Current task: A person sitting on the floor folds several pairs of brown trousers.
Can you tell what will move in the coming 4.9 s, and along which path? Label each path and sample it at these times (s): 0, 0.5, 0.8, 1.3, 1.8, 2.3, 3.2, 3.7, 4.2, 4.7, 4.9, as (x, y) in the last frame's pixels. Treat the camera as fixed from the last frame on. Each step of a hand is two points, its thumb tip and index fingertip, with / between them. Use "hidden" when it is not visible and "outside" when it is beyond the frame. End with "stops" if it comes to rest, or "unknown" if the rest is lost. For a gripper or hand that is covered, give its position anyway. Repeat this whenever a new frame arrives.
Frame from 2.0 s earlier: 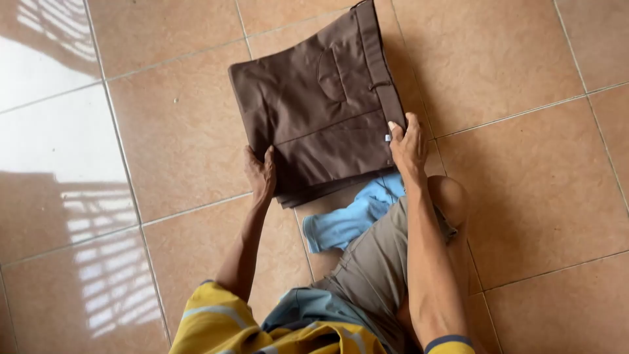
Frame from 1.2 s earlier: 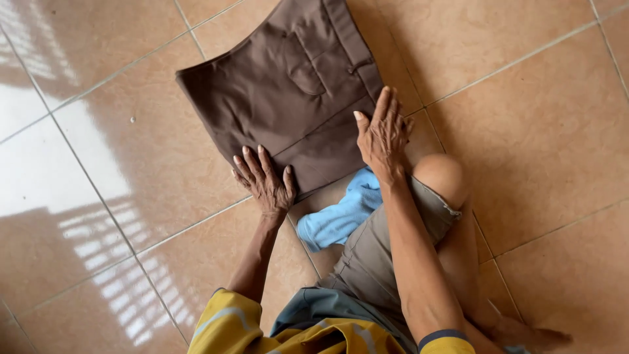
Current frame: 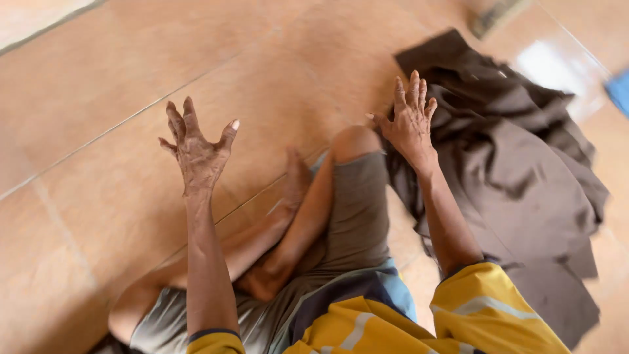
loose brown trousers: (511, 182) (511, 182) (511, 182) (535, 211) (543, 206) (523, 215) (391, 101) (238, 141) (244, 139) (205, 159) (149, 200)
left hand: (238, 124)/(188, 99) (509, 163)/(511, 104) (502, 229)/(540, 187) (493, 211)/(505, 200) (510, 190)/(515, 184) (505, 233)/(486, 196) (337, 149)/(326, 131) (188, 214)/(165, 235) (244, 211)/(204, 205) (194, 212)/(158, 227) (185, 217)/(157, 243)
right hand: (370, 116)/(398, 80) (493, 230)/(570, 206) (491, 273)/(558, 256) (495, 271)/(515, 267) (477, 226)/(496, 223) (447, 243)/(492, 227) (343, 155)/(349, 138) (249, 185)/(238, 166) (282, 130)/(295, 88) (249, 176)/(256, 163) (219, 223)/(215, 210)

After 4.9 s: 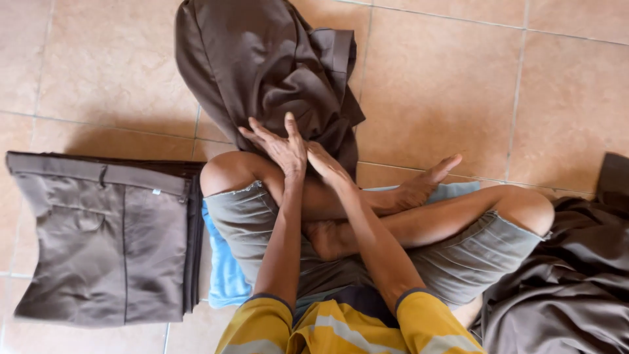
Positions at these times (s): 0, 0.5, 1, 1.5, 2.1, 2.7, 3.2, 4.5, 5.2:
loose brown trousers: (275, 79) (310, 97) (324, 100) (343, 96) (330, 107) (339, 104) (334, 102) (342, 106) (330, 105)
left hand: (292, 118)/(253, 118) (343, 159)/(334, 137) (322, 129)/(314, 125) (286, 59)/(245, 51) (289, 111)/(284, 112) (333, 115)/(313, 115) (296, 132)/(288, 138) (275, 118)/(279, 117) (222, 121)/(228, 122)
right hand: (304, 145)/(307, 132) (369, 104)/(385, 104) (393, 126)/(398, 133) (409, 87)/(405, 80) (383, 126)/(383, 142) (350, 159)/(380, 105) (379, 152)/(388, 111) (411, 123)/(411, 106) (397, 133)/(412, 128)

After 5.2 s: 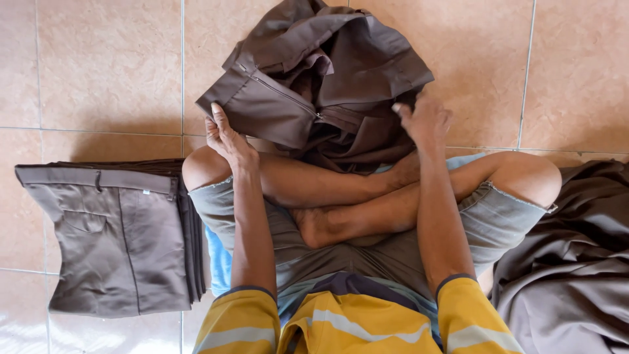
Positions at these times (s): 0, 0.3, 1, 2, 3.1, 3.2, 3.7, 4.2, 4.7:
loose brown trousers: (324, 84) (317, 82) (324, 79) (337, 90) (294, 77) (307, 70) (320, 62) (316, 67) (328, 64)
left hand: (213, 110)/(221, 111) (209, 88)/(213, 87) (328, 96)/(321, 91) (359, 102)/(364, 90) (171, 81)/(179, 84) (166, 85)/(177, 87) (173, 89)/(177, 87) (161, 91)/(174, 95) (157, 101)/(163, 104)
right hand: (400, 107)/(418, 100) (387, 117)/(395, 106) (395, 94)/(401, 83) (397, 140)/(395, 116) (378, 114)/(373, 105) (426, 94)/(425, 79) (393, 97)/(404, 77) (320, 147)/(318, 122) (370, 107)/(366, 99)

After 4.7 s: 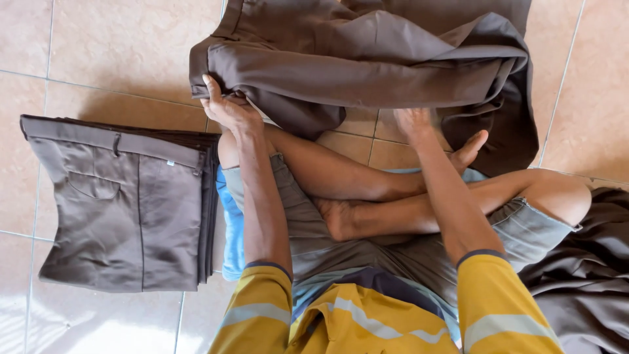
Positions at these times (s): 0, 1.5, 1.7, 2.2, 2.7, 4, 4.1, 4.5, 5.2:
loose brown trousers: (374, 64) (399, 78) (397, 82) (399, 85) (392, 77) (421, 67) (414, 74) (383, 71) (363, 75)
left hand: (205, 80)/(208, 84) (213, 76)/(215, 83) (214, 75)/(217, 83) (214, 74)/(215, 82) (216, 81)/(210, 88) (328, 32)/(340, 2) (312, 28)/(321, 5) (261, 23)/(262, 14) (232, 92)/(231, 90)
right hand: (402, 113)/(397, 104) (408, 138)/(411, 134) (421, 124)/(421, 127) (446, 131)/(447, 127) (491, 110)/(490, 99) (490, 93)/(507, 69) (487, 96)/(498, 76) (493, 92)/(501, 72) (435, 104)/(440, 90)

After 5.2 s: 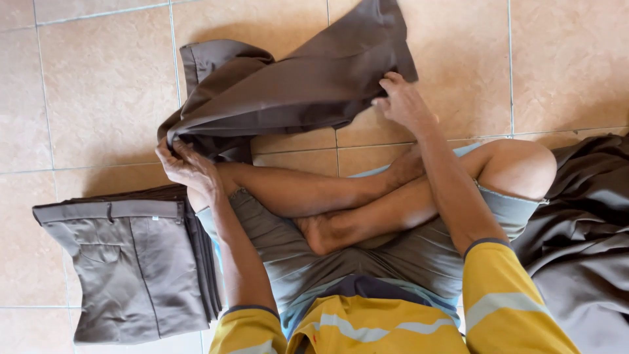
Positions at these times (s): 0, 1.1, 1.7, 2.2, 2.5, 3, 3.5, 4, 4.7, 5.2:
loose brown trousers: (295, 90) (316, 42) (308, 75) (300, 70) (306, 68) (316, 69) (307, 76) (314, 79) (310, 83) (290, 82)
left hand: (171, 139)/(171, 136) (143, 81)/(129, 63) (270, 127)/(263, 107) (264, 131)/(254, 102) (277, 134)/(272, 113) (303, 133)/(300, 123) (292, 138)/(287, 135) (298, 129)/(265, 106) (323, 81)/(302, 58) (310, 92)/(301, 85)
right hand: (380, 97)/(381, 83) (513, 32)/(516, 17) (442, 86)/(453, 78) (424, 88)/(434, 88) (443, 76)/(448, 77) (459, 66)/(474, 73) (448, 82)/(460, 81) (458, 80)/(466, 81) (455, 86)/(456, 89) (420, 64)/(419, 51)

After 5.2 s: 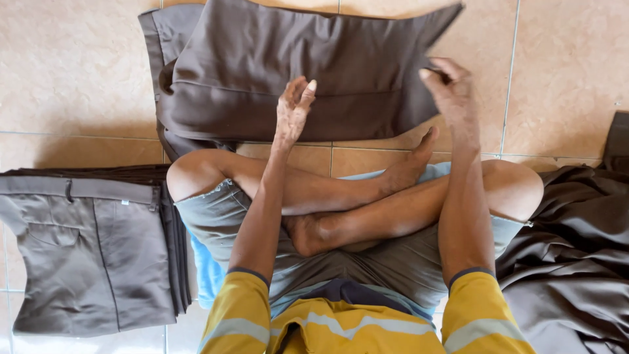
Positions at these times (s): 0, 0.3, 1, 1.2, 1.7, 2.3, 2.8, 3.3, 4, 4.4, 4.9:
loose brown trousers: (295, 77) (279, 81) (340, 89) (342, 90) (339, 81) (328, 80) (292, 81) (294, 80) (334, 79) stops
left hand: (314, 90)/(304, 80) (322, 106)/(313, 101) (324, 113)/(324, 100) (332, 126)/(317, 99) (308, 102)/(288, 80) (304, 113)/(301, 103) (297, 104)/(286, 103) (308, 113)/(301, 102) (287, 111)/(281, 109) (303, 122)/(281, 92) (334, 120)/(312, 90)
right hand: (426, 77)/(427, 64) (390, 89)/(405, 91) (437, 101)/(463, 81) (436, 97)/(463, 79) (432, 95)/(461, 80) (450, 94)/(454, 88) (416, 84)/(415, 78) (426, 83)/(435, 85) (459, 79)/(481, 68) (375, 117)/(396, 87) (363, 126)/(382, 88)

